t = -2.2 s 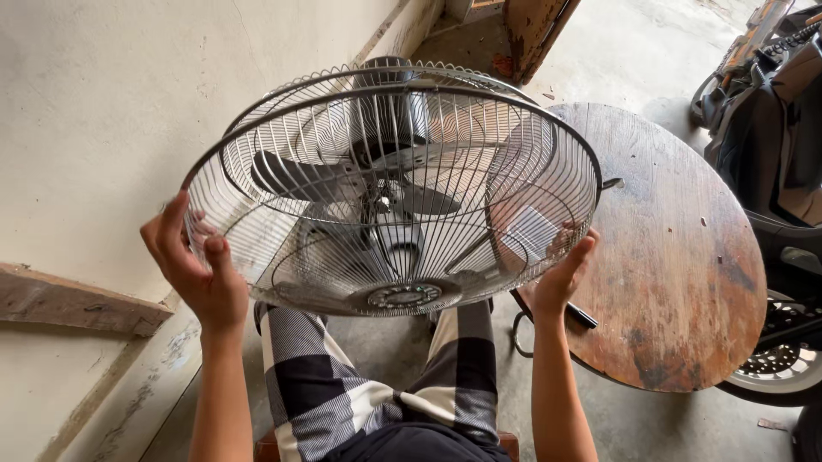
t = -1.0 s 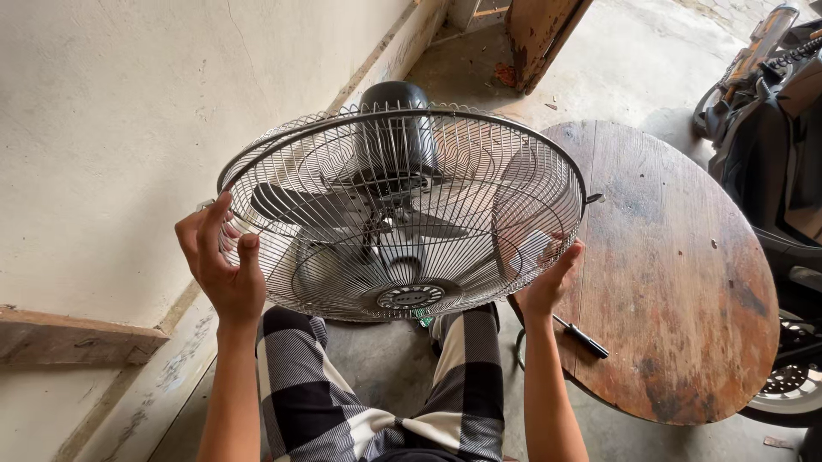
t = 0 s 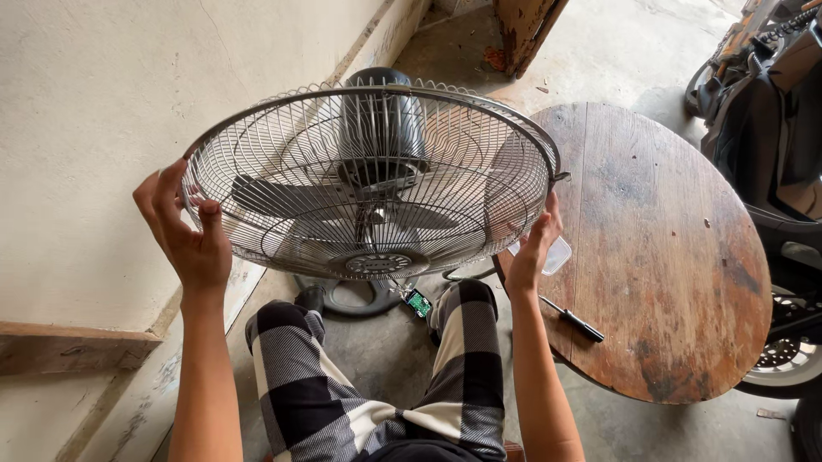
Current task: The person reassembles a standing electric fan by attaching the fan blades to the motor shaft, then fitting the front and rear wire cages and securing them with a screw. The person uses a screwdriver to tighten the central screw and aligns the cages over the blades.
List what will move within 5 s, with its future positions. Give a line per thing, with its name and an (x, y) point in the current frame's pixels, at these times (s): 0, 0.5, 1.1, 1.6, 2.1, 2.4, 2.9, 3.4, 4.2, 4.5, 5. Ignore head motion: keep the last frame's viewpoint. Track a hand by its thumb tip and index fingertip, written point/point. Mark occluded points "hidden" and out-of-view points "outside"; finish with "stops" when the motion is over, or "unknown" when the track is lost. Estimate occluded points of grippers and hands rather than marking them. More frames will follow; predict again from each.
front wire fan cage with round badge: (372, 193) (370, 196) (364, 193) (362, 189) (353, 191) (359, 200) (356, 187) (363, 197) (369, 201) (368, 210) (366, 219)
rear wire fan cage with black hub: (379, 171) (379, 171) (379, 171) (379, 171) (367, 167) (371, 163) (367, 159) (371, 158) (374, 163) (376, 165) (372, 171)
left hand: (209, 194)/(182, 169) (206, 204)/(179, 168) (193, 192)/(177, 154) (197, 187)/(180, 140) (185, 184)/(178, 154) (199, 188)/(198, 160) (265, 176)/(229, 128) (266, 191)/(252, 142) (325, 189)/(307, 123) (314, 207)/(298, 144) (311, 220)/(290, 159)
right hand: (547, 222)/(553, 195) (549, 220)/(545, 199) (551, 220)/(525, 206) (544, 228)/(525, 212) (540, 232)/(531, 220) (542, 236)/(520, 217) (538, 238)/(536, 227) (541, 235)/(520, 215) (545, 237)/(531, 219) stops

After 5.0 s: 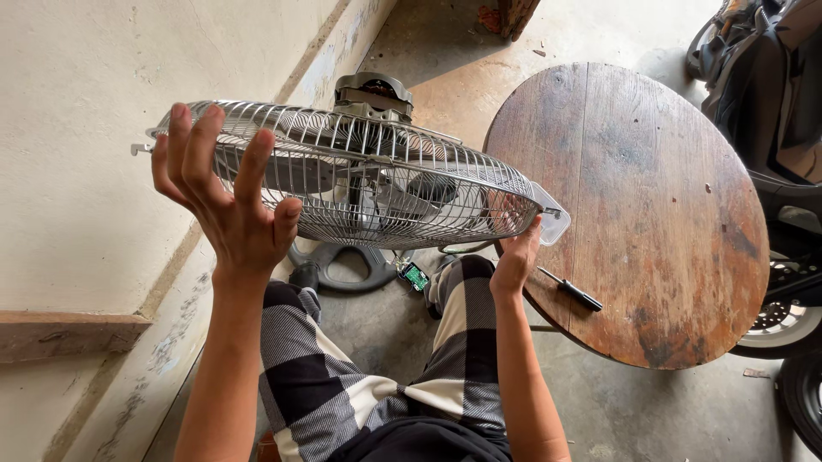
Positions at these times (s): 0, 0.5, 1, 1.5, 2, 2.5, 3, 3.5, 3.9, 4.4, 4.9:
front wire fan cage with round badge: (353, 199) (361, 165) (359, 137) (362, 135) (362, 161) (362, 173) (360, 181) (363, 164) (355, 156) (356, 174) (354, 176)
rear wire fan cage with black hub: (360, 148) (366, 130) (367, 127) (371, 129) (371, 128) (368, 132) (369, 139) (368, 128) (362, 127) (360, 133) (363, 140)
left hand: (291, 199)/(266, 133) (307, 145)/(283, 73) (304, 81)/(287, 7) (296, 85)/(278, 10) (287, 134)/(266, 68) (285, 154)/(262, 92) (284, 171)/(255, 106) (289, 132)/(269, 67) (303, 117)/(277, 47) (277, 161)/(211, 102) (280, 134)/(225, 108)
right hand: (539, 223)/(526, 203) (545, 201)/(537, 183) (549, 195)/(550, 179) (556, 185)/(561, 164) (550, 203)/(557, 181) (546, 200)/(531, 172) (545, 200)/(533, 172) (547, 189)/(533, 167) (544, 192)/(542, 167) (535, 187)/(533, 184) (538, 180)/(533, 183)

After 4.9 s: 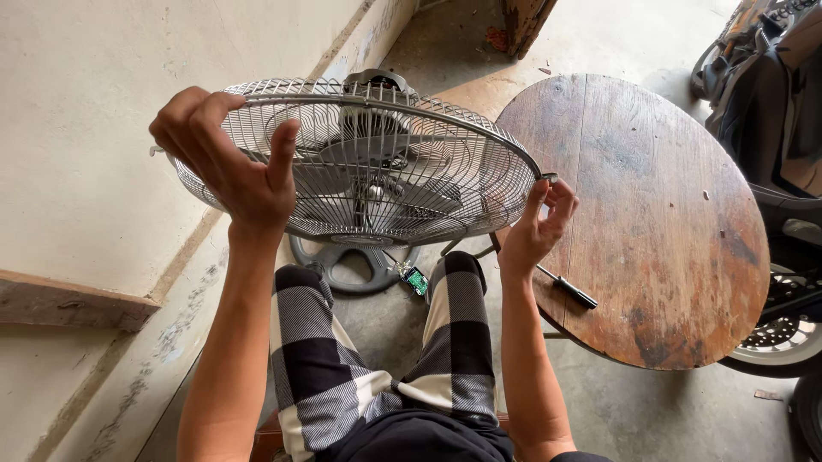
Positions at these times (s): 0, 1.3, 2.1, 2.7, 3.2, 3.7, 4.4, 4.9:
front wire fan cage with round badge: (360, 177) (379, 233) (381, 228) (379, 230) (376, 234) (377, 248) (479, 244) (646, 281)
rear wire fan cage with black hub: (370, 144) (367, 298) stops
left hand: (290, 133)/(238, 107) (236, 179)/(239, 220) (240, 173)/(247, 213) (240, 169)/(255, 207) (239, 165)/(249, 209) (284, 207)/(250, 208) (380, 249)/(332, 186) (586, 288)/(570, 184)
right hand: (541, 186)/(537, 189) (507, 188)/(504, 188) (500, 182)/(498, 182) (496, 188)/(492, 184) (500, 196)/(496, 198) (526, 205)/(516, 209) (763, 275)/(725, 272) outside

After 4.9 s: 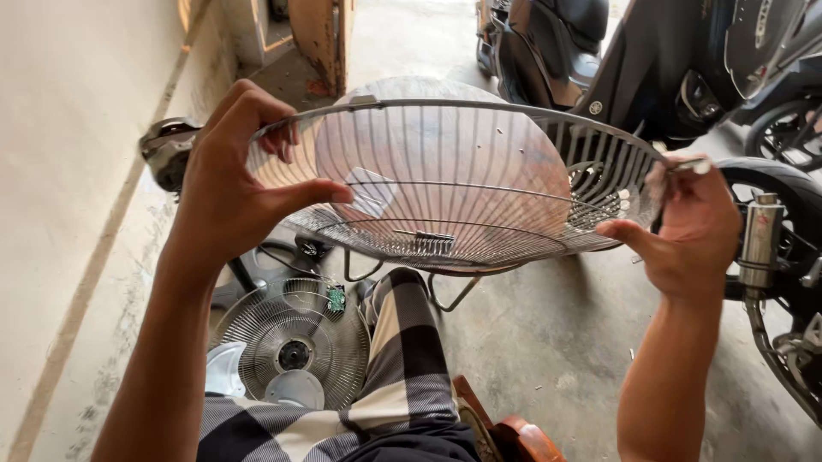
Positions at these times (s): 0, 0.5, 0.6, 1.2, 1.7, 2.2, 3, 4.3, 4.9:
front wire fan cage with round badge: (450, 193) (504, 206) (499, 198) (476, 179) (473, 164) (434, 160) stops
three-blade metal fan propeller: (257, 391) (257, 391) (257, 391) (257, 391) (257, 391) (257, 391) (257, 391) (261, 399) (274, 398)
left hand: (350, 201)/(296, 136) (420, 211)/(403, 173) (418, 214)/(405, 181) (407, 211)/(408, 193) (408, 208)/(409, 194) (329, 264)/(323, 254) (230, 385)/(220, 385) (255, 412)/(246, 413) (260, 406)/(247, 408)
right hand: (606, 234)/(655, 176) (601, 251)/(656, 233) (589, 248)/(630, 235) (532, 244)/(545, 239) (525, 244)/(525, 227) (441, 265)/(431, 242) (334, 336)/(316, 321) (270, 375)/(258, 367) (279, 384)/(260, 373)

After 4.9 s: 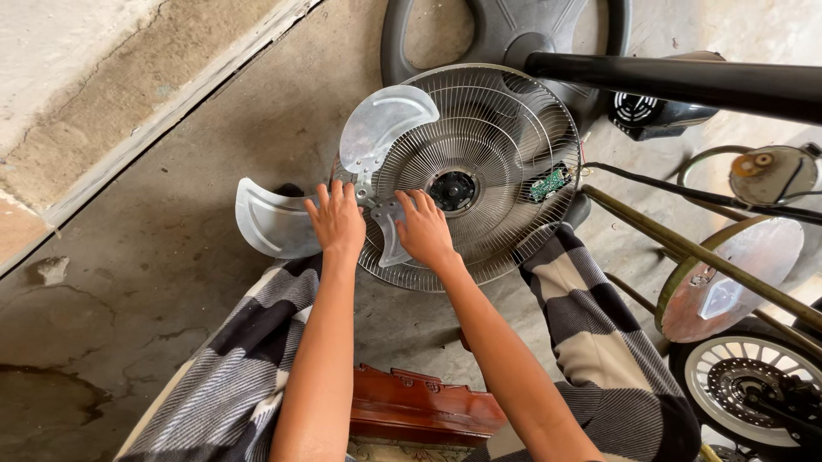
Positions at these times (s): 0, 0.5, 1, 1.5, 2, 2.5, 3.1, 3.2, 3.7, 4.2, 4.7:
three-blade metal fan propeller: (365, 195) (366, 193) (386, 195) (430, 209) (541, 265) (696, 358) outside outside outside outside outside
left hand: (359, 208)/(349, 191) (358, 190)/(351, 192) (372, 201)/(362, 194) (431, 232)/(421, 219) (594, 348)/(587, 325) outside outside outside outside outside (633, 402)/(620, 392)
right hand: (398, 222)/(399, 189) (402, 218)/(397, 194) (425, 230)/(421, 214) (497, 294)/(492, 271) (630, 453)/(652, 416) outside outside outside outside outside outside

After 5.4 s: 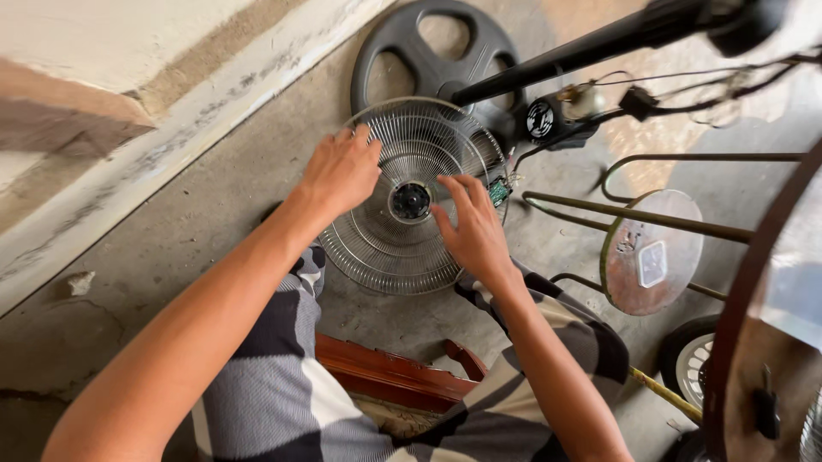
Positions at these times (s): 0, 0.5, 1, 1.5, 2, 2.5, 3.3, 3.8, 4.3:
rear wire fan cage with black hub: (411, 199) (419, 218) (415, 235) (417, 231) (414, 214) (481, 166) (528, 126) (581, 102) (564, 115)
left hand: (376, 171)/(369, 154) (363, 163)/(352, 137) (355, 153)/(349, 149) (381, 168)/(374, 179) (418, 161)/(411, 163) (459, 85)/(440, 111) (366, 45)/(394, 74) outside/(495, 8) outside/(503, 25)
right hand: (434, 209)/(442, 177) (431, 178)/(436, 149) (430, 179)/(436, 152) (460, 170)/(467, 145) (529, 188)/(540, 184) (700, 239)/(725, 228) outside outside outside

